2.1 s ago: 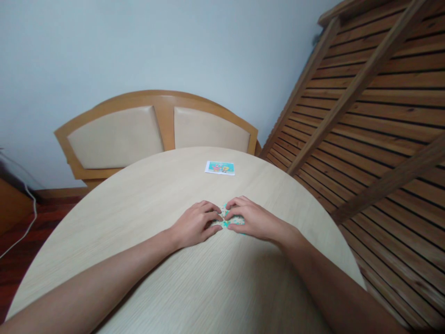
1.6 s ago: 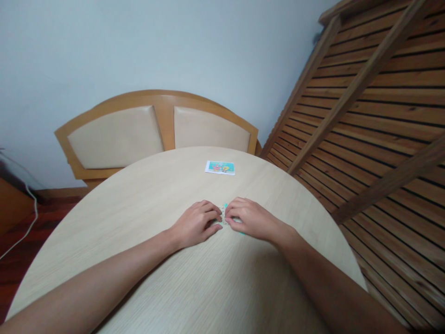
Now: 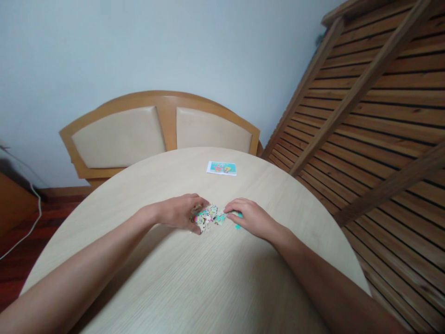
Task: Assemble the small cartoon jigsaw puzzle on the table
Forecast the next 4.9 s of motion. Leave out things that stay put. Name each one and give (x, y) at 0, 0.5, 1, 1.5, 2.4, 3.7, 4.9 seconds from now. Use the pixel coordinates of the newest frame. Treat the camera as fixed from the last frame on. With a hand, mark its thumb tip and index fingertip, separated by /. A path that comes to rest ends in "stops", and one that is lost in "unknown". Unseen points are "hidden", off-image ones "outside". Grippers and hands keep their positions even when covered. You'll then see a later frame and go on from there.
pile of small jigsaw puzzle pieces: (214, 218) (218, 218) (217, 218) (220, 220) (219, 220) (193, 222) (168, 191)
left hand: (201, 230)/(211, 207) (207, 213)/(211, 214) (203, 225)/(210, 211) (208, 213)/(211, 217) (212, 221)/(220, 209) (188, 196)/(195, 187) (217, 216)/(216, 197)
right hand: (227, 215)/(223, 215) (231, 205)/(226, 204) (231, 223)/(227, 213) (236, 204)/(230, 203) (224, 214)/(218, 205) (180, 247)/(194, 203) (222, 209)/(224, 193)

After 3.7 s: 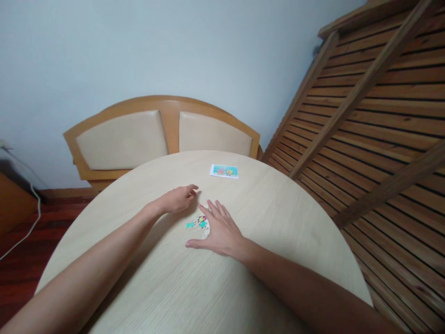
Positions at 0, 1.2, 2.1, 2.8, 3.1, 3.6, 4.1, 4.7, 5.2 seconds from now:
pile of small jigsaw puzzle pieces: (200, 223) (176, 193) (176, 193) (195, 197) (219, 216) stops
left hand: (194, 198)/(199, 190) (221, 218)/(219, 199) (207, 200)/(204, 188) (205, 200)/(203, 189) (226, 223)/(228, 204) (212, 211)/(216, 202) (212, 210)/(219, 210) stops
right hand: (188, 247)/(199, 205) (226, 211)/(227, 195) (225, 211)/(228, 195) (226, 211)/(227, 196) (229, 205)/(222, 199) (225, 205)/(217, 200) (226, 206)/(224, 207) (233, 201)/(228, 201) (225, 209)/(222, 206)

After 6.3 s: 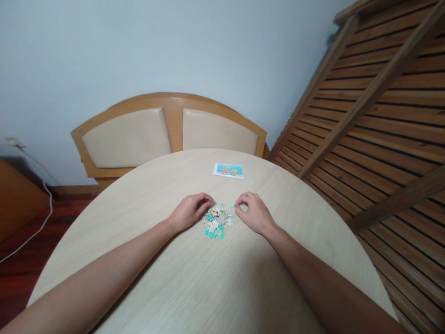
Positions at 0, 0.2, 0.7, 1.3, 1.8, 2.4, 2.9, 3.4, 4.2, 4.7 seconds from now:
left hand: (212, 203)/(214, 204) (209, 201)/(211, 200) (207, 200)/(207, 200) (216, 211)/(221, 209) (217, 213)/(220, 214) stops
right hand: (238, 206)/(236, 208) (234, 207)/(230, 207) (230, 208)/(228, 208) (229, 210)/(226, 207) (228, 212)/(225, 212) (230, 212)/(220, 212) (230, 210)/(224, 210) (231, 206)/(227, 206) (222, 216)/(222, 217) (225, 211)/(224, 214)

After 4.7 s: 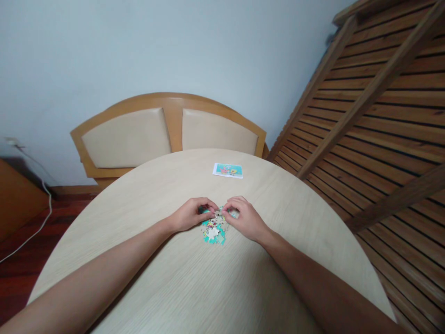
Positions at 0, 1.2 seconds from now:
left hand: (217, 215)/(218, 213) (212, 205)/(212, 200)
right hand: (224, 212)/(223, 214) (240, 204)/(238, 207)

